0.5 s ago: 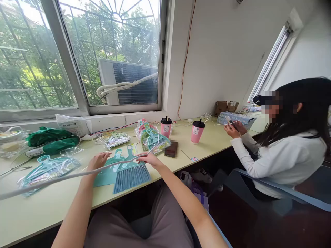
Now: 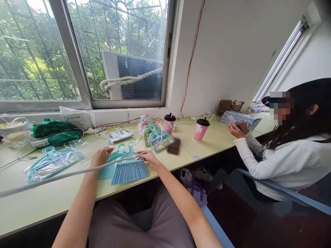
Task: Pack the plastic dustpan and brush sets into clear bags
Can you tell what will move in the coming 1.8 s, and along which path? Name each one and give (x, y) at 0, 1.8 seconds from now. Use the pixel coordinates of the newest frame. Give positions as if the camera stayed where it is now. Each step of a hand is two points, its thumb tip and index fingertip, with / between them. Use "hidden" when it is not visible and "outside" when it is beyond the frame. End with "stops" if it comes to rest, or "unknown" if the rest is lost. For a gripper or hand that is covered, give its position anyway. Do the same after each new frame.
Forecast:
teal hand brush: (130, 167) (125, 155)
teal dustpan: (112, 165) (124, 153)
left hand: (112, 150)/(115, 150) (124, 150)/(124, 149)
right hand: (135, 156)/(135, 154) (132, 148)/(133, 148)

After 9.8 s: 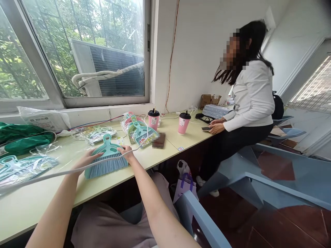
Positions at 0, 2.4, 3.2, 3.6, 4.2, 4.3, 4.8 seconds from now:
teal hand brush: (107, 159) (100, 152) (100, 153) (99, 149) stops
teal dustpan: (105, 157) (101, 154) (101, 155) (101, 151) stops
colorful label card: hidden (104, 173) (118, 149) (105, 159) (105, 156) stops
left hand: (107, 152)/(106, 151) (93, 147)/(93, 151) (92, 148)/(93, 153) (90, 150)/(91, 152) unknown
right hand: (118, 148)/(115, 150) (114, 167)/(113, 170) (115, 150)/(112, 150) (94, 163)/(95, 162) (105, 164)/(96, 158) (104, 165)/(97, 157) (109, 158)/(104, 151)

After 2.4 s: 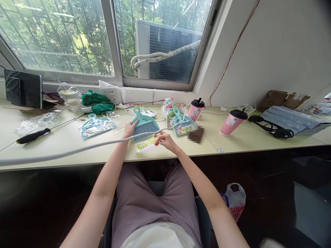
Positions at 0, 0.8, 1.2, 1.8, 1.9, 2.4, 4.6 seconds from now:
teal hand brush: (144, 126) (143, 127) (143, 124) (144, 124) (143, 125) (144, 124) (154, 118)
teal dustpan: (144, 128) (144, 129) (144, 126) (145, 126) (144, 127) (145, 126) (155, 120)
colorful label card: (147, 144) (159, 128) (146, 133) (147, 131) (148, 131) (147, 131) (157, 123)
right hand: (154, 142)/(153, 145) (157, 128)/(154, 127) (139, 134)/(139, 133) (146, 138)/(141, 130) (146, 138)/(141, 130) (149, 134)/(146, 126) (157, 123)/(159, 121)

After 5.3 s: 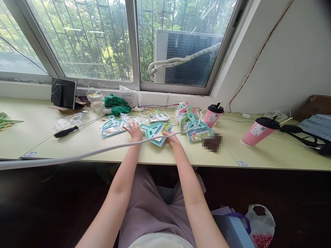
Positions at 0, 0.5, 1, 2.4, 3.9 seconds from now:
teal hand brush: (156, 132) (156, 132) (157, 132) (153, 126) (163, 118)
teal dustpan: (157, 134) (157, 134) (158, 134) (154, 128) (164, 121)
colorful label card: (163, 134) (164, 134) (162, 134) (158, 129) (167, 125)
clear plastic bag: (132, 123) (132, 122) hidden (133, 106) (158, 110)
right hand: (161, 133)/(162, 131) (161, 133)/(164, 130) (161, 133)/(164, 131) (158, 129)/(159, 128) (168, 125)/(167, 123)

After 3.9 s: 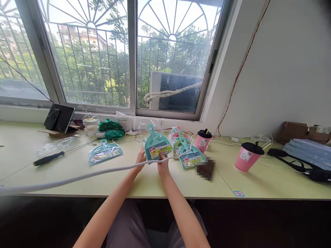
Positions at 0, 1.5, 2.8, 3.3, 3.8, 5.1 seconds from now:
teal hand brush: (156, 144) (157, 144) (146, 160) (146, 162) (145, 163) (143, 164)
teal dustpan: (157, 147) (158, 147) (147, 162) (148, 164) (147, 166) (145, 167)
colorful label card: (160, 150) (160, 151) (154, 161) (157, 159) (154, 162) (153, 164)
clear plastic bag: (151, 136) (154, 138) (141, 160) (140, 164) (140, 164) (138, 166)
left hand: (151, 151)/(152, 147) (154, 160)/(155, 158) unknown
right hand: (161, 151)/(160, 148) (161, 151)/(161, 149) (153, 159)/(156, 154) (156, 158)/(161, 150) (151, 161)/(153, 152) (149, 164)/(150, 152)

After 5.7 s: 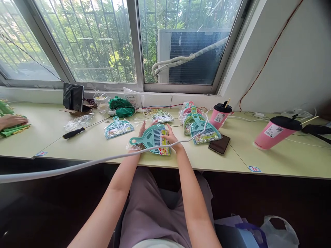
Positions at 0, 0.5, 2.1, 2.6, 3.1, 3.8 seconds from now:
right hand: (161, 136)/(167, 123) (161, 135)/(167, 128) (163, 136)/(161, 131) (157, 143)/(159, 128) (156, 145)/(158, 128) (160, 137)/(165, 125)

